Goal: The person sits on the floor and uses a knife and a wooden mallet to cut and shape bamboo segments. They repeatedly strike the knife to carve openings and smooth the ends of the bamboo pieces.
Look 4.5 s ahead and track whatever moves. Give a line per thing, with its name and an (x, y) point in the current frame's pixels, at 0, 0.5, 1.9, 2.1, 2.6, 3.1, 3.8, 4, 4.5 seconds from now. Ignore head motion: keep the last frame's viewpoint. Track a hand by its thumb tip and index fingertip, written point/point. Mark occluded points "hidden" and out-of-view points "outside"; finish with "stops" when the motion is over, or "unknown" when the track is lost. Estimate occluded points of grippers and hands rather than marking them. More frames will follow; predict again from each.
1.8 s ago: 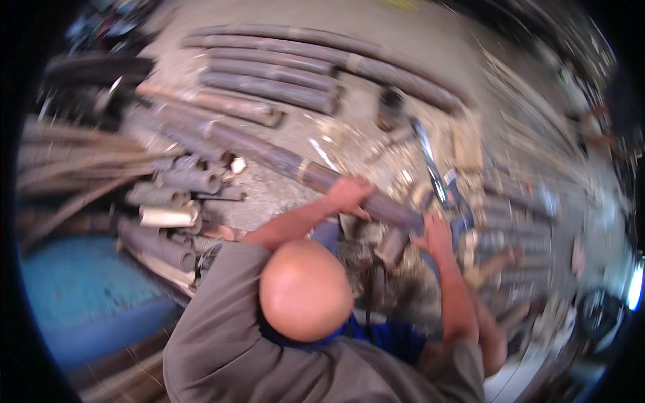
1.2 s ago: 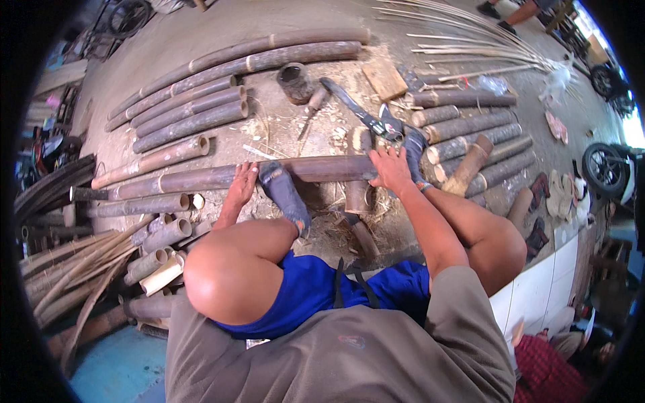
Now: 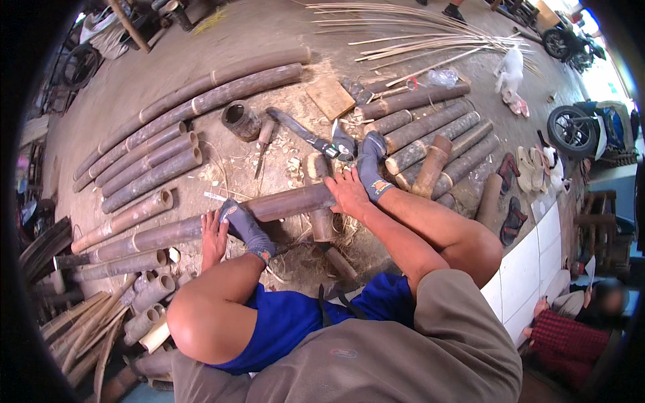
shorter grey-brown bamboo segment: (415, 99) (415, 99) (389, 120) (336, 129) (309, 134) (271, 137) (248, 132) (246, 124) (294, 115)
wooden-handled carving knife: (336, 258) (336, 258) (336, 258) (336, 258) hidden hidden (337, 247) (334, 252) (354, 250)
right hand: (334, 209)/(328, 179) (319, 179)/(328, 164) (355, 183)/(353, 176) (322, 207)/(336, 190) (310, 240)/(314, 216) (300, 243)/(312, 220) (332, 258)/(342, 245) (334, 260)/(345, 247) (347, 236)/(351, 234)

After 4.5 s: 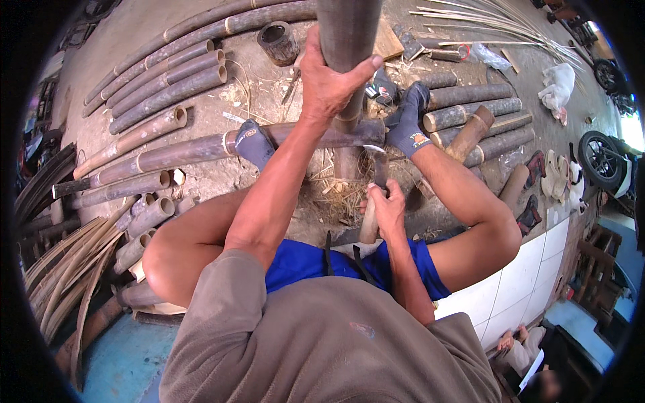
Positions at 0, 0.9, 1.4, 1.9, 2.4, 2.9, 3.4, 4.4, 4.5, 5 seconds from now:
shorter grey-brown bamboo segment: (349, 40) (360, 53) (358, 48) (237, 58) (210, 98) (202, 102) (214, 97) stops
wooden-handled carving knife: (375, 199) (367, 166) (366, 153) (376, 181) (370, 173) (373, 173) (371, 177) (369, 201) (368, 198) (355, 99)
thick frayed bamboo mallet: (470, 134) (470, 134) (470, 134) (470, 134) (470, 134) (470, 134) (470, 134) (470, 134) (468, 132) (505, 154)
left hand: (381, 61)/(340, 29) (387, 84)/(348, 47) (387, 84)/(349, 47) (272, 64)/(258, 69) (235, 85)/(225, 109) (226, 87)/(206, 117) (234, 88)/(209, 114) (361, 208)/(374, 201) (363, 205)/(374, 198) (366, 107)/(351, 92)
right hand: (371, 183)/(374, 182) (363, 152)/(368, 155) (363, 156)/(367, 161) (366, 185)/(375, 181) (364, 189)/(378, 175) (369, 190)/(383, 175) (362, 192)/(379, 178) (486, 178)/(482, 181) (462, 183)/(462, 187) (481, 206)/(492, 210)

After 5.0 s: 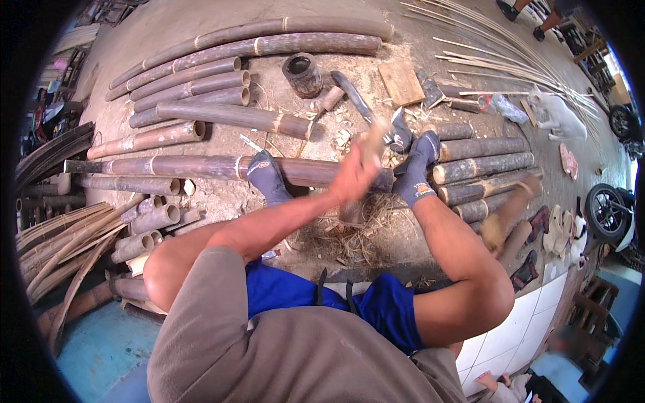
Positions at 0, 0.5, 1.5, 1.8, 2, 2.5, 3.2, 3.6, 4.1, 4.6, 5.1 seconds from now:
wooden-handled carving knife: (369, 149) (277, 43) (423, 222) (422, 214) (422, 214) (417, 190) (417, 188) (416, 183) (415, 184) (408, 184) (408, 185)
thick frayed bamboo mallet: (509, 212) (595, 281) (473, 233) (468, 233) (472, 232) (478, 239) (474, 236) (565, 268) (479, 252) (448, 231) (485, 234)
left hand: (378, 158)/(366, 138) (285, 32)/(274, 39) (423, 235)/(424, 214) (422, 227)/(421, 206) (421, 227)/(426, 202) (423, 202)/(418, 185) (422, 198)/(415, 184) (421, 192)/(413, 180) (417, 197)/(409, 183) (411, 195)/(406, 183) (414, 192)/(406, 181)
right hand: (478, 259)/(489, 264) (564, 290)/(575, 293) (448, 262)/(455, 236) (442, 258)/(453, 233) (444, 263)/(466, 247) (441, 275)/(469, 260) (445, 261)/(469, 246) (533, 260)/(539, 245) (518, 263)/(518, 237) (486, 249)/(484, 240) (474, 257)/(477, 247)

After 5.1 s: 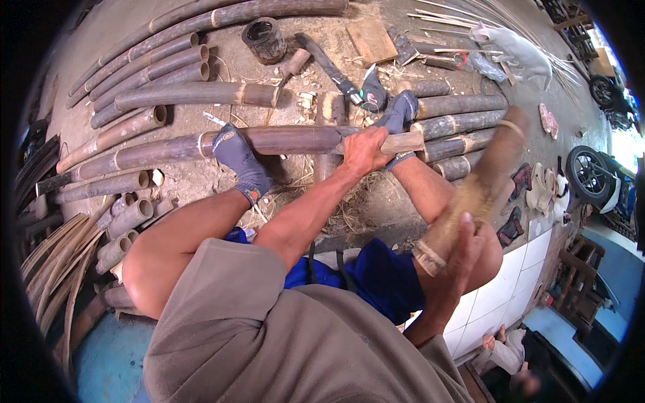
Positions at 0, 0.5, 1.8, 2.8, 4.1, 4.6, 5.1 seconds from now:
wooden-handled carving knife: (386, 144) (387, 141) (267, 120) (274, 128) (280, 137) (272, 145) (336, 134)
thick frayed bamboo mallet: (476, 193) (462, 197) (410, 171) (368, 141) (163, 119) (60, 142) (381, 99)
left hand: (393, 152)/(384, 141) (394, 150)/(384, 139) (280, 107)/(278, 108) (291, 119)/(289, 121) (303, 119)/(303, 109) (286, 125)/(284, 113) (353, 134)/(341, 122)
right hand: (464, 217)/(465, 206) (436, 235)/(451, 216) (385, 213)/(406, 189) (355, 194)/(392, 151) (202, 123)/(160, 86) (142, 152)/(96, 109) (397, 169)/(423, 90)

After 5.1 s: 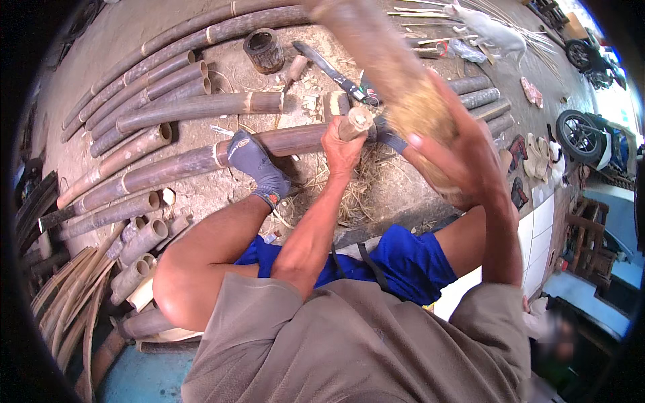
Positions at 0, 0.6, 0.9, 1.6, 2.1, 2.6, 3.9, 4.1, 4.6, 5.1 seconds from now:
wooden-handled carving knife: (351, 129) (227, 35) (236, 26) (404, 143) (399, 139) (399, 135) (389, 137) (402, 149) (394, 133) (393, 134)
thick frayed bamboo mallet: (403, 86) (472, 143) (467, 131) (475, 165) (471, 166) (479, 163) (439, 166) (470, 166) (476, 165) (467, 171)
left hand: (366, 127)/(355, 118) (239, 18)/(240, 25) (245, 14)/(241, 21) (410, 151)/(405, 135) (408, 148)/(401, 135) (408, 145)/(401, 132) (399, 147)/(390, 134) (411, 153)/(400, 140) (403, 143)/(395, 130) (397, 143)/(389, 132)
right hand: (423, 141)/(434, 76) (461, 179)/(474, 164) (456, 171)/(470, 156) (447, 203)/(459, 184) (449, 202)/(454, 187) (457, 200)/(469, 184) (441, 181)/(461, 161) (458, 187)/(474, 173) (466, 193)/(480, 182) (437, 179)/(449, 171)

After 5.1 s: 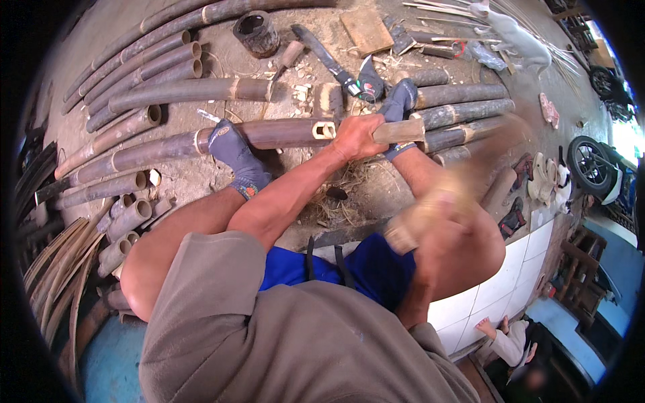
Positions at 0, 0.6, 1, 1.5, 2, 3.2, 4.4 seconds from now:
wooden-handled carving knife: (379, 133) (371, 134) (301, 65) (272, 109) (279, 116) (303, 109) (280, 123)
thick frayed bamboo mallet: (456, 186) (426, 183) (427, 171) (364, 134) (213, 91) (249, 83) (250, 108)
left hand: (383, 143)/(376, 131) (375, 144)/(369, 130) (318, 72)/(299, 69) (288, 98)/(285, 104) (295, 107)/(285, 97) (314, 104)/(309, 92) (290, 108)/(285, 109)
right hand: (418, 193)/(436, 182) (419, 190)/(440, 171) (417, 192)/(436, 170) (359, 177)/(395, 123) (300, 135)/(246, 84) (300, 119)/(258, 66) (280, 125)/(238, 81)

